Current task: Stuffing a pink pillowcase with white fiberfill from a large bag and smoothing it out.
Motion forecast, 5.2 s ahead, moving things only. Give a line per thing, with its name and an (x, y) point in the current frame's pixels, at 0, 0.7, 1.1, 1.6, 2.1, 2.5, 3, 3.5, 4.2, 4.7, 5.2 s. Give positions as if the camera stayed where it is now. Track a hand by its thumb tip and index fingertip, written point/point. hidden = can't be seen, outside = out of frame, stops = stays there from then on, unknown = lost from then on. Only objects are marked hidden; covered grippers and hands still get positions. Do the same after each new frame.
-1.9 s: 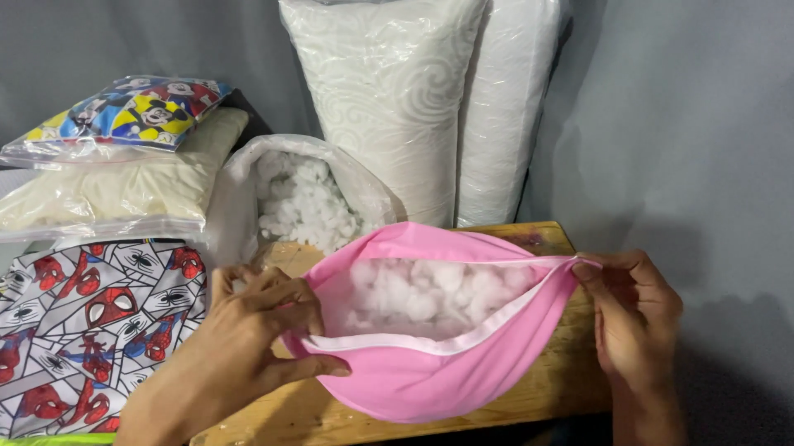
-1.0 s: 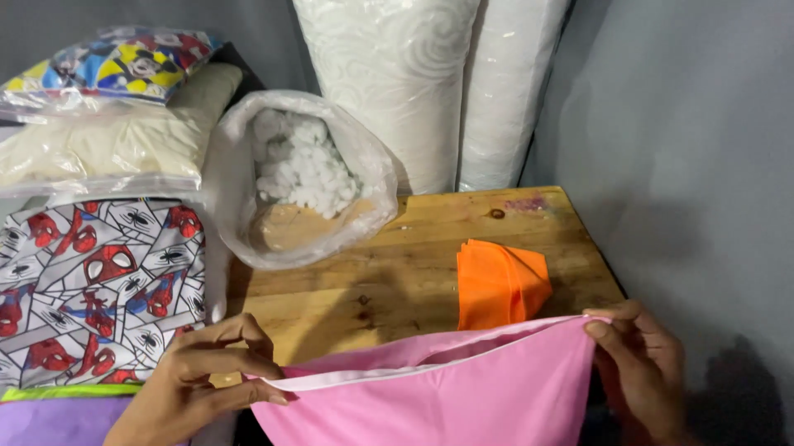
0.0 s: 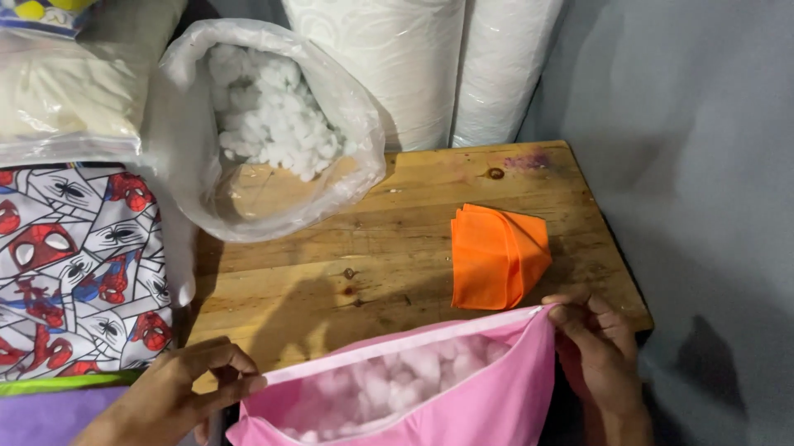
pink stuffed pillowcase: (416, 390) (465, 375) (461, 380) (471, 391) (450, 372) (487, 368) (493, 290) (450, 256) (460, 271) (437, 295) (458, 290)
orange cloth: (498, 255) (498, 255) (498, 255) (498, 255) (498, 255) (498, 255) hidden hidden (561, 233) (601, 273) (607, 285)
left hand: (257, 386)/(253, 389) (484, 311)/(490, 286) (474, 284)/(513, 283) (448, 326)/(437, 335) (372, 364)/(361, 369) (302, 352)/(288, 360) (226, 196)/(245, 177) (301, 402)/(296, 373) (375, 318)/(357, 289) (335, 342)/(320, 325) (469, 314)/(438, 244)
right hand: (553, 312)/(557, 304) (527, 302)/(532, 296) (532, 305)/(540, 300) (547, 303)/(550, 298) (556, 292)/(557, 288) (625, 280)/(626, 281) (695, 201)/(693, 213) (634, 336)/(632, 331) (567, 255)/(583, 258) (622, 286)/(643, 240) (497, 305)/(495, 259)

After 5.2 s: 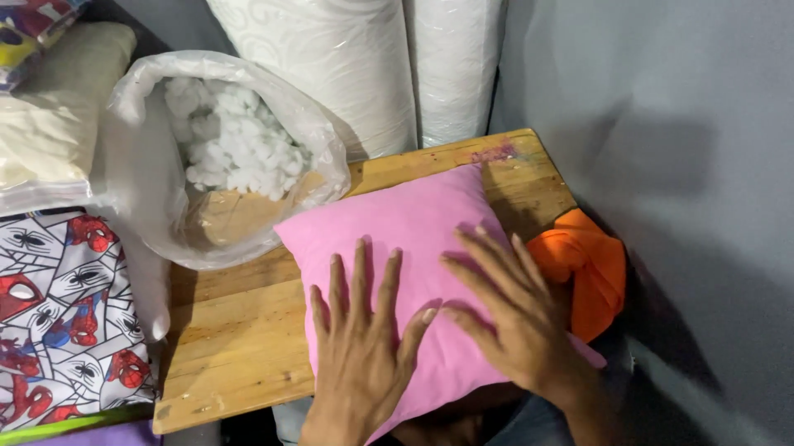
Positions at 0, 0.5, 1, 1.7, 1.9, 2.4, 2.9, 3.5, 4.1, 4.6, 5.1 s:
left hand: (428, 313)/(392, 248) (425, 314)/(398, 262) (412, 306)/(405, 274) (418, 344)/(400, 314) (420, 353)/(403, 319) (421, 353)/(394, 333) (414, 349)/(397, 350) (411, 325)/(392, 291) (409, 296)/(390, 277) (401, 305)/(389, 286) (409, 272)/(377, 235)
right hand: (455, 301)/(449, 256) (416, 319)/(420, 265) (420, 312)/(419, 278) (422, 346)/(435, 309) (423, 360)/(450, 305) (422, 333)/(448, 329) (430, 331)/(442, 321) (418, 319)/(423, 285) (420, 318)/(428, 276) (408, 296)/(425, 243) (412, 281)/(434, 258)

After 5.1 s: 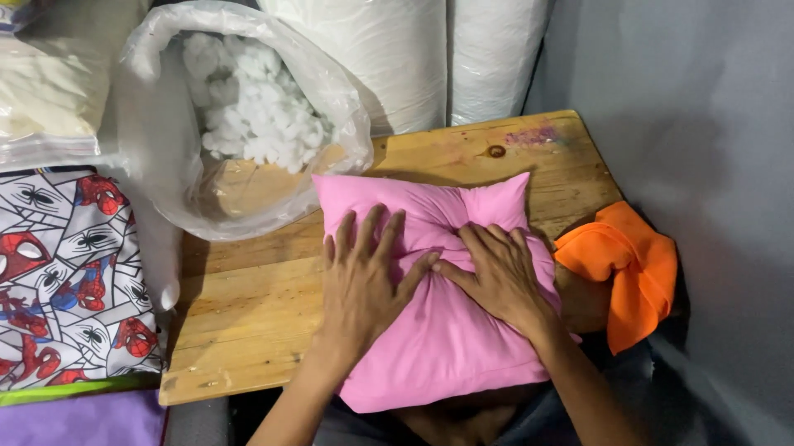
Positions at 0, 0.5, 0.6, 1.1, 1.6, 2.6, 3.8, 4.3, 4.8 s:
pink stuffed pillowcase: (439, 287) (444, 282) (446, 283) (433, 288) (437, 289) (449, 292) (470, 243) (471, 281) (465, 279)
left hand: (433, 258)/(399, 215) (427, 251)/(407, 236) (425, 249)/(407, 241) (418, 254)/(385, 204) (414, 224)/(392, 219) (437, 180)/(426, 167) (456, 306)/(434, 261) (438, 276)/(427, 313) (329, 219)/(330, 251)
right hand: (434, 267)/(458, 245) (446, 254)/(453, 204) (444, 241)/(451, 194) (433, 228)/(454, 214) (425, 228)/(452, 205) (493, 369)/(431, 407) (496, 339)/(501, 324) (463, 300)/(475, 278) (582, 265)/(613, 224)

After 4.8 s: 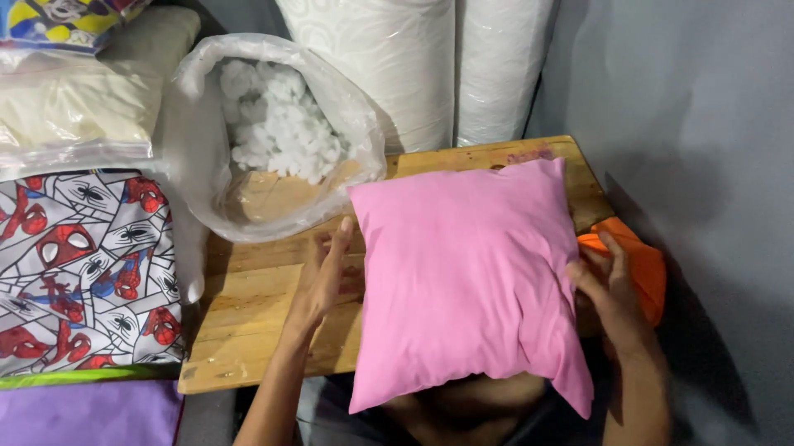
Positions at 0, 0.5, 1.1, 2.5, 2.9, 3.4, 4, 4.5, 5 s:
pink stuffed pillowcase: (466, 275) (458, 276) (458, 286) (453, 279) (461, 285) (456, 287) (455, 276) (459, 256) (457, 256)
left hand: (348, 216)/(346, 247) (441, 224)/(435, 236) (439, 235)/(435, 237) (428, 297)/(421, 278) (421, 313)/(396, 243) (456, 303)/(445, 253) (452, 275)/(442, 229) (462, 325)/(443, 269) (457, 293)/(428, 311)
right hand: (573, 267)/(601, 233) (523, 191)/(533, 189) (503, 208)/(510, 205) (492, 294)/(507, 267) (540, 296)/(562, 243) (450, 312)/(463, 257) (460, 273)/(472, 233) (453, 341)/(479, 272) (456, 301)/(476, 304)

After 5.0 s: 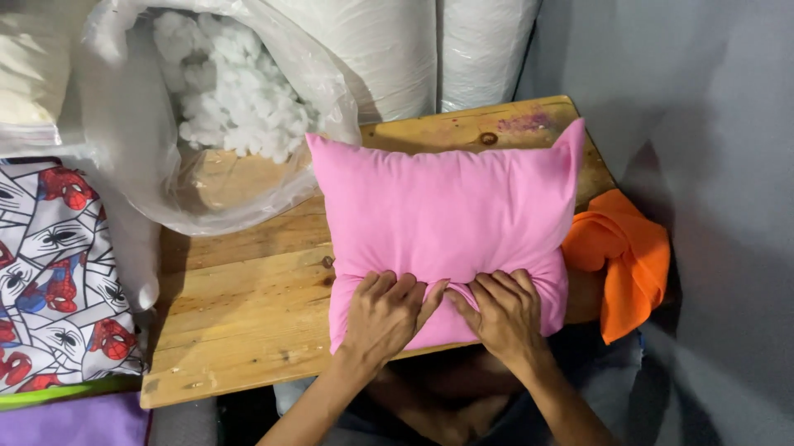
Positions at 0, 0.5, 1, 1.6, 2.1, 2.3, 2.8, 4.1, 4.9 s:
left hand: (448, 283)/(416, 304) (419, 307)/(408, 282) (437, 223)/(423, 197) (433, 219)/(417, 196) (433, 163)/(426, 142) (437, 164)/(424, 143) (421, 150)/(395, 136) (437, 237)/(415, 190) (426, 277)/(403, 221)
right hand: (447, 290)/(468, 291) (483, 314)/(496, 285) (438, 231)/(455, 192) (450, 220)/(460, 207) (434, 183)/(432, 149) (434, 184)/(438, 148) (460, 168)/(472, 140) (449, 242)/(458, 197) (428, 280)/(428, 226)

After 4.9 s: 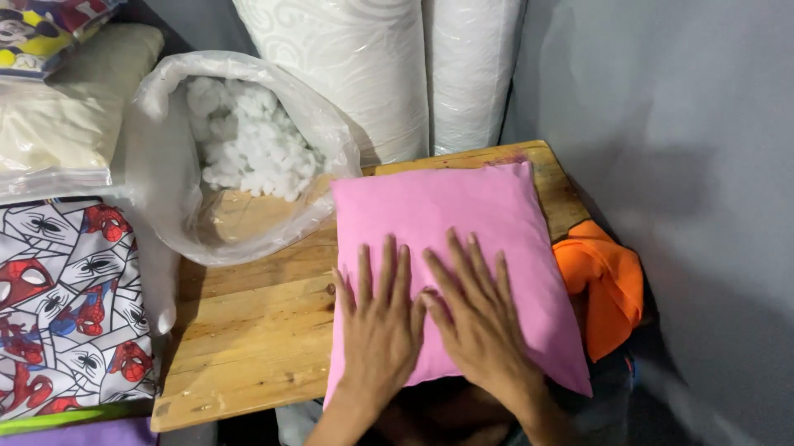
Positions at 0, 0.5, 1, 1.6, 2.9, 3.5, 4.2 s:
pink stuffed pillowcase: (449, 273) (447, 276) (446, 277) (461, 281) (464, 278) (471, 267) (468, 261)
left hand: (424, 296)/(403, 246) (423, 318)/(397, 272) (367, 328)/(340, 288) (417, 307)/(398, 285) (433, 324)/(434, 306) (467, 366)/(460, 336) (473, 360)/(483, 337)
right hand: (426, 299)/(425, 251) (444, 313)/(453, 265) (522, 310)/(542, 271) (473, 348)/(499, 300) (450, 334)/(465, 302) (471, 370)/(481, 342) (511, 394)/(501, 340)

